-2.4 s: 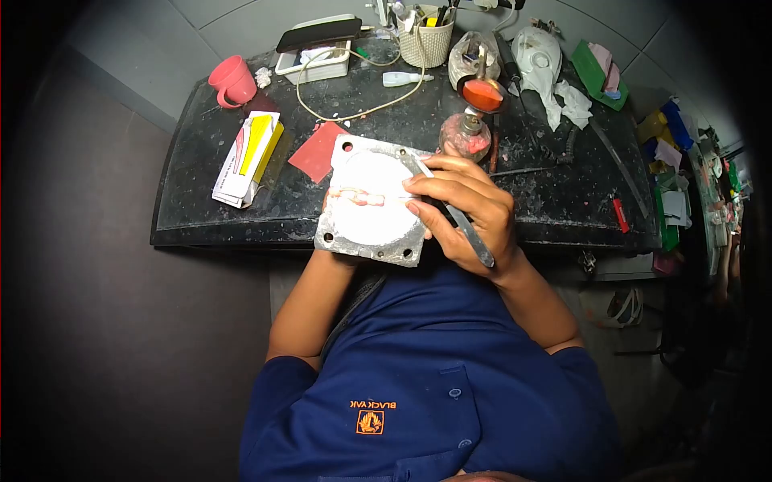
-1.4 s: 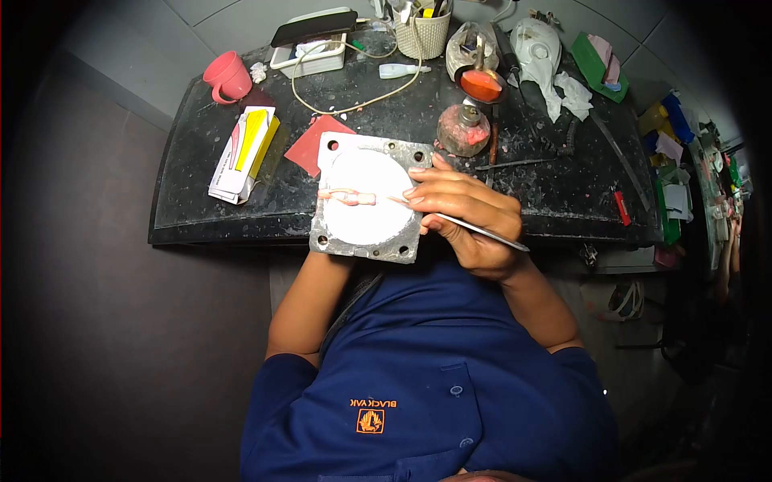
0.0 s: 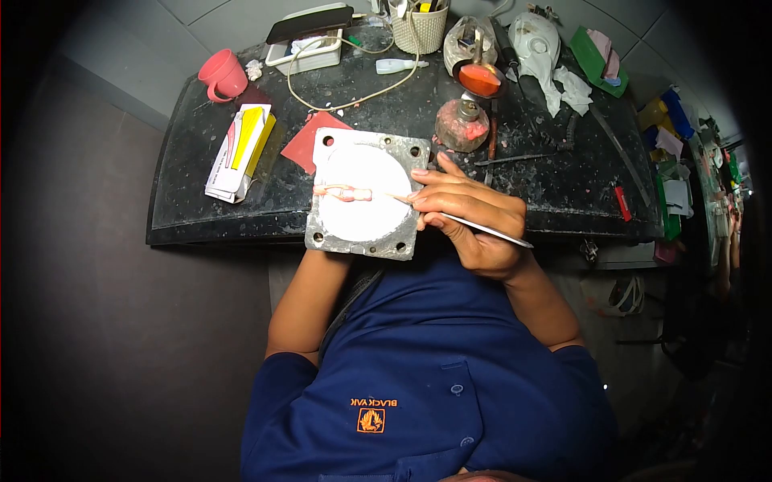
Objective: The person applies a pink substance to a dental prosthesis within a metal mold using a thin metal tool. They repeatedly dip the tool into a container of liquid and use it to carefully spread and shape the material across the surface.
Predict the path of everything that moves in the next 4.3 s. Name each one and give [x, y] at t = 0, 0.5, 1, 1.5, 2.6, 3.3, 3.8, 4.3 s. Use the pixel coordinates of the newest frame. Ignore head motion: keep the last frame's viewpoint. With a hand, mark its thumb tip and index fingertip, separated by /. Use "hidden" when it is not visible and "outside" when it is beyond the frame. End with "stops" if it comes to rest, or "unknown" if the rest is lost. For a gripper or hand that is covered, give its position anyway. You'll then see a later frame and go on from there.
flat steel carving knife: [470, 223] [482, 224] [483, 233] [486, 214] [474, 225] [419, 222] [510, 177] [519, 174]
left hand: [327, 162]/[336, 159] [351, 164]/[390, 160] [321, 162]/[366, 157] [310, 163]/[338, 152] [327, 162]/[384, 156] [325, 182]/[378, 161] [328, 170]/[371, 155] [333, 166]/[392, 135]
right hand: [425, 215]/[421, 201] [440, 215]/[432, 201] [439, 222]/[431, 209] [451, 205]/[443, 192] [428, 228]/[422, 214] [416, 188]/[422, 186] [492, 166]/[482, 176] [501, 185]/[535, 199]

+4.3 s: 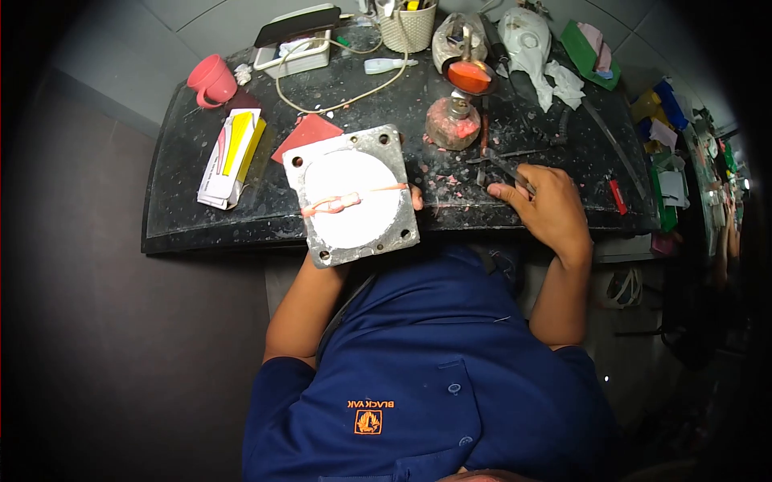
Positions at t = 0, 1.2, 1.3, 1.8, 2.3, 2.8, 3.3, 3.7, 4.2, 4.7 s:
square metal dental flask with white plaster and prosthesis: [352, 196] [371, 173] [370, 172] [370, 174] [374, 177] [378, 184] [378, 183] [378, 182] [377, 182] hidden
thin double-ended metal wax spatula: [509, 154] [570, 104] [581, 121] [558, 98] [541, 100] [478, 132] [515, 118] [534, 97] [472, 132] [474, 133]
left hand: [323, 170]/[382, 136] [316, 190]/[336, 118] [308, 190]/[339, 115] [306, 192]/[341, 116] [308, 185]/[349, 115] [309, 193]/[357, 120] [295, 198]/[359, 118] [295, 192]/[358, 119] [313, 192]/[358, 122] unknown
right hand: [494, 183]/[529, 195] [584, 133]/[574, 115] [580, 130]/[578, 109] [571, 100]/[568, 90] [545, 99]/[542, 88] [485, 132]/[479, 117] [519, 121]/[512, 107] [540, 96]/[537, 85] [480, 129]/[473, 117] [484, 128]/[477, 116]

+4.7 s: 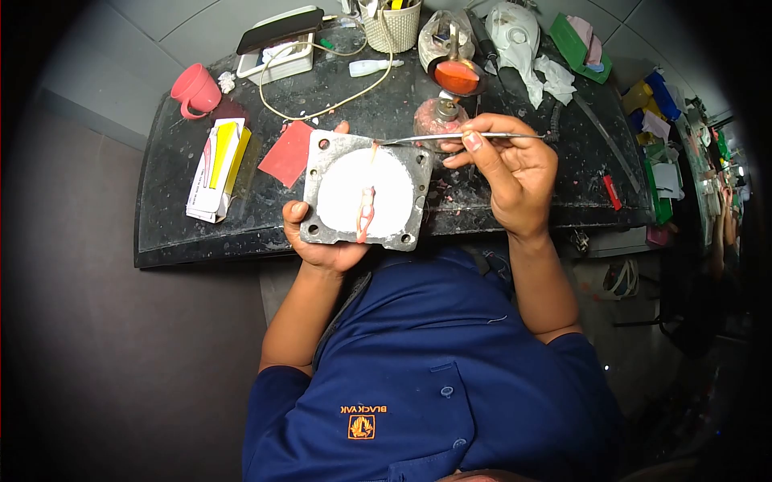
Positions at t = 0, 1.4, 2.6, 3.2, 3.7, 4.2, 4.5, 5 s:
thin double-ended metal wax spatula: [463, 136] [476, 140] [514, 113] [538, 101] [515, 106] [452, 163] [463, 157] [458, 171]
right hand: [473, 132]/[465, 119] [473, 142]/[468, 125] [528, 115]/[524, 102] [546, 101]/[542, 89] [539, 107]/[533, 94] [464, 161]/[456, 146] [475, 156]/[467, 139] [465, 167]/[459, 154]

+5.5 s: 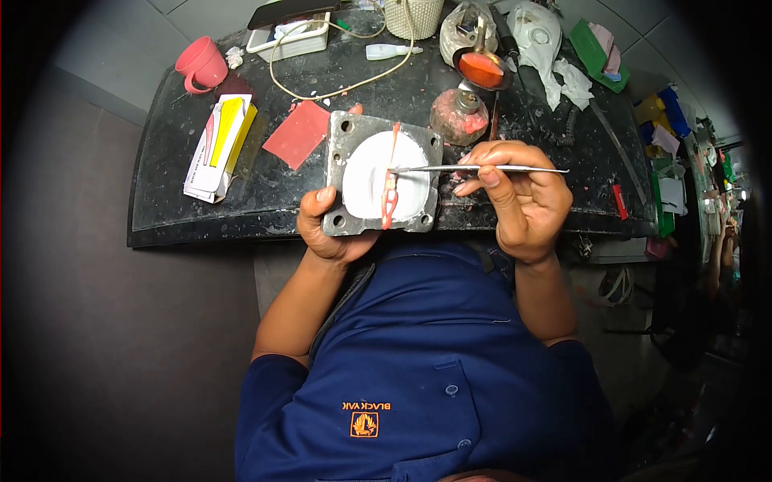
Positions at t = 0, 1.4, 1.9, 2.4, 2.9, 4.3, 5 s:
thin double-ended metal wax spatula: [480, 167] [555, 99] [552, 99] [468, 150] [470, 143] [549, 102] [467, 167]
right hand: [487, 166]/[481, 152] [563, 96]/[559, 87] [564, 101]/[557, 90] [486, 145]/[477, 133] [485, 139]/[477, 127] [563, 106]/[559, 94] [474, 167]/[475, 153]

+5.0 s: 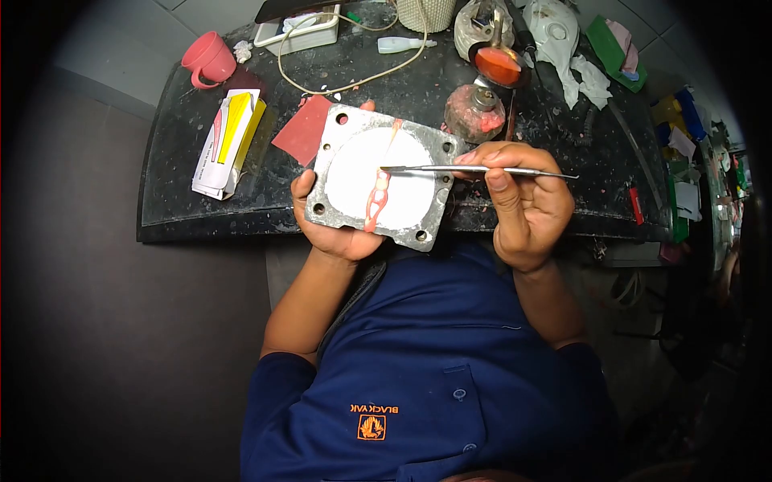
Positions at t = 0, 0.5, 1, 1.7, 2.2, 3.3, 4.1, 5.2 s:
square metal dental flask with white plaster and prosthesis: [382, 177] [382, 176] hidden hidden [384, 188] [366, 190] [379, 222] [374, 211]
flat steel carving knife: [540, 182] [540, 182] [540, 182] [540, 182] [540, 182] [549, 184] [608, 214] [498, 276]
thin double-ended metal wax spatula: [482, 169] [480, 168] [476, 173] [494, 139] [578, 130] [578, 147] stops
right hand: [491, 170]/[491, 154] [484, 170]/[485, 154] [482, 175]/[482, 157] [503, 138]/[499, 123] [592, 116]/[585, 118] [577, 199]/[584, 199] [547, 208]/[545, 197] [447, 247]/[442, 230]

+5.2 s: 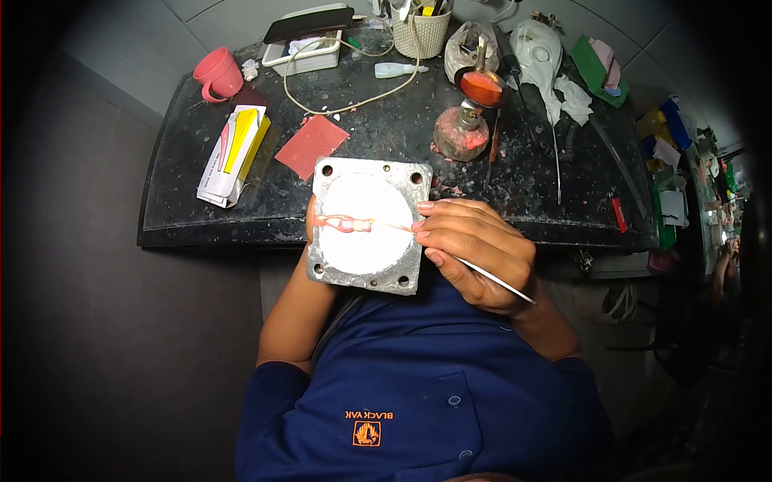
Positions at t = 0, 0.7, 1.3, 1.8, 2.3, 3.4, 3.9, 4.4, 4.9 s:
square metal dental flask with white plaster and prosthesis: [368, 225] [368, 228] [368, 229] [369, 228] [373, 228] [369, 224] [371, 224] [372, 223] [383, 231]
flat steel carving knife: [478, 269] [479, 272] [482, 282] [487, 284] [494, 287] [556, 218] [476, 267] [486, 265] [492, 253]
left hand: [338, 182]/[383, 183] [337, 176]/[395, 182] [333, 180]/[386, 183] [336, 179]/[387, 185] [323, 186]/[358, 194] [351, 174]/[424, 174] [337, 173]/[395, 183] [337, 174]/[390, 182] [331, 160]/[403, 179]
right hand: [432, 247]/[427, 230] [432, 252]/[428, 238] [438, 255]/[433, 244] [442, 259]/[437, 246] [446, 260]/[442, 245] [515, 194]/[504, 184] [430, 248]/[427, 234] [434, 253]/[432, 238] [449, 235]/[444, 220]

